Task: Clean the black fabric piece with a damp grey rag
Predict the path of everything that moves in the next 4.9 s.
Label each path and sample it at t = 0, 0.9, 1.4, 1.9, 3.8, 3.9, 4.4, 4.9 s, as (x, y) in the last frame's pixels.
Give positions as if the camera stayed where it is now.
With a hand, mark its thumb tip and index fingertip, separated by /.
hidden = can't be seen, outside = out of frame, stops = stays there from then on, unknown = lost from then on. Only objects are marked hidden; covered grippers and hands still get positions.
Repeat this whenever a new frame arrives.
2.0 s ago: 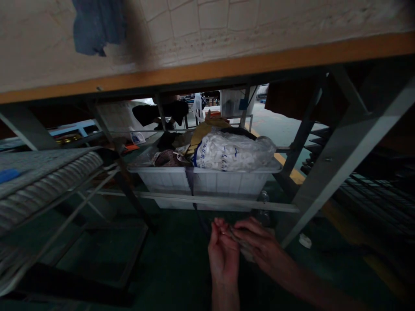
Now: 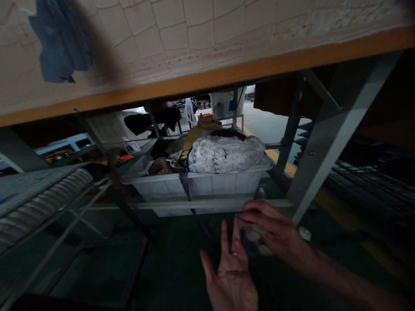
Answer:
grey rag: (261, 242) (263, 221) (281, 248) (281, 239) (291, 249) (291, 247) (286, 241) (286, 248)
plastic water bottle with blue label: (249, 244) (249, 244) (249, 244) (254, 208) (259, 206) (258, 207) (254, 204) (258, 200)
left hand: (203, 249)/(223, 224) (204, 252)/(219, 225) (258, 248)/(239, 226) (263, 239)/(251, 223) (251, 233)/(250, 214) (253, 236)/(250, 214) (254, 232)/(248, 214) (249, 224)/(250, 212)
right hand: (251, 230)/(238, 222) (257, 223)/(239, 212) (261, 223)/(259, 225) (262, 221)/(261, 221) (268, 228)/(265, 228) (268, 227)/(266, 227) (265, 222)/(262, 220) (266, 227)/(262, 225)

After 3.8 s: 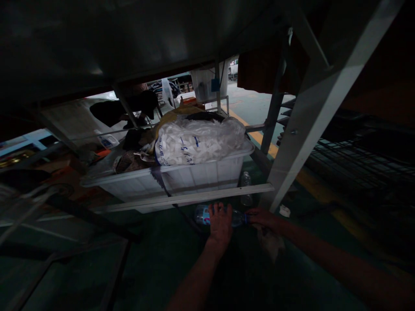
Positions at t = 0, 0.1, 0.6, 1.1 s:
grey rag: (270, 239) (269, 237) (265, 230) (265, 236)
left hand: (230, 226)/(229, 205) (232, 229)/(229, 205) (234, 223)/(228, 205) (228, 216)/(229, 202)
right hand: (247, 219)/(244, 218) (247, 217)/(245, 217) (244, 213)/(242, 210) (246, 217)/(242, 215)

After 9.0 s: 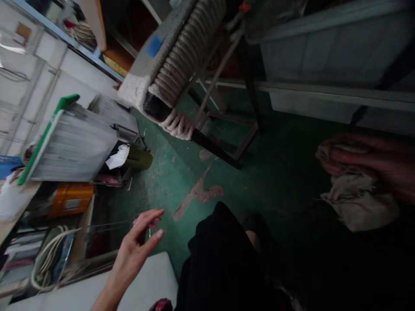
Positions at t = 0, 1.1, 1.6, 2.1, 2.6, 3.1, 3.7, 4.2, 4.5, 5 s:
grey rag: (353, 188) hidden (277, 251) (279, 253) (284, 262) (275, 247) (258, 234) (278, 247) (279, 248) (255, 231)
left hand: (158, 237)/(159, 220) (204, 278)/(218, 237) (224, 260)/(230, 229) (228, 262)/(234, 231) (225, 260)/(232, 232) (226, 257)/(233, 227) (225, 252)/(232, 225) (223, 251)/(225, 216) (220, 245)/(209, 197) (221, 242)/(206, 193)

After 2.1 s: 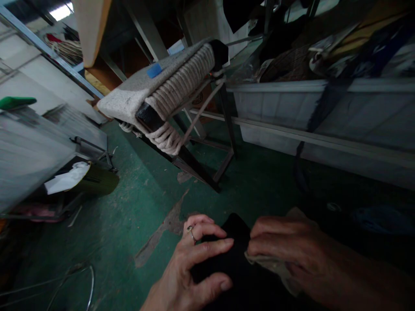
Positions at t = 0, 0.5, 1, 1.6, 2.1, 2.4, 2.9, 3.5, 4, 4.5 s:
grey rag: (282, 266) (289, 276) (277, 259) (259, 246) (281, 258) (281, 260) (255, 245) (254, 234) (252, 239) (280, 253)
left hand: (230, 293)/(235, 247) (227, 291)/(232, 248) (228, 286)/(232, 242) (225, 280)/(231, 241) (221, 279)/(222, 232) (217, 273)/(202, 212) (218, 268)/(200, 208) (216, 262)/(198, 204) (217, 263)/(199, 204) (214, 261)/(197, 205)
right hand: (276, 260)/(258, 277) (271, 257)/(255, 272) (259, 245)/(251, 263) (253, 247)/(252, 263) (263, 244)/(256, 256) (263, 250)/(253, 262) (253, 249)/(253, 260) (251, 236)/(251, 243) (248, 237)/(243, 246) (270, 244)/(266, 251)

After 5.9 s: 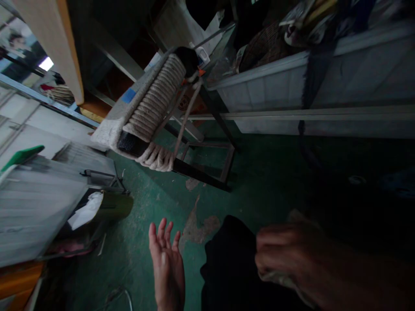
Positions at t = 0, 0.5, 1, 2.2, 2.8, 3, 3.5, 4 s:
grey rag: (285, 276) (266, 259) (298, 256) (271, 255) (258, 236) (253, 258) (264, 244) (270, 253)
left hand: (162, 247)/(155, 223) (173, 248)/(165, 221) (170, 251)/(166, 224) (173, 252)/(170, 227) (172, 256)/(171, 228) (173, 255)/(174, 227) stops
right hand: (266, 267)/(267, 279) (259, 253)/(253, 268) (281, 243)/(265, 264) (270, 252)/(256, 265) (263, 238)/(249, 244) (261, 249)/(246, 256) (271, 246)/(252, 250) (280, 254)/(264, 262)

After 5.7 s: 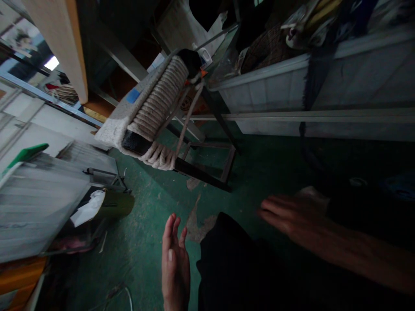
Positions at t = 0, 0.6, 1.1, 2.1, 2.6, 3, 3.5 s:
grey rag: (310, 199) (286, 228) (269, 238) (245, 248) (264, 252) (257, 251) (249, 249)
left hand: (169, 247)/(171, 221) (205, 243)/(183, 212) stops
right hand: (271, 222)/(252, 228) (265, 242)/(243, 242) (256, 243)/(238, 242) (250, 248)/(232, 249) (249, 248)/(238, 262) unknown

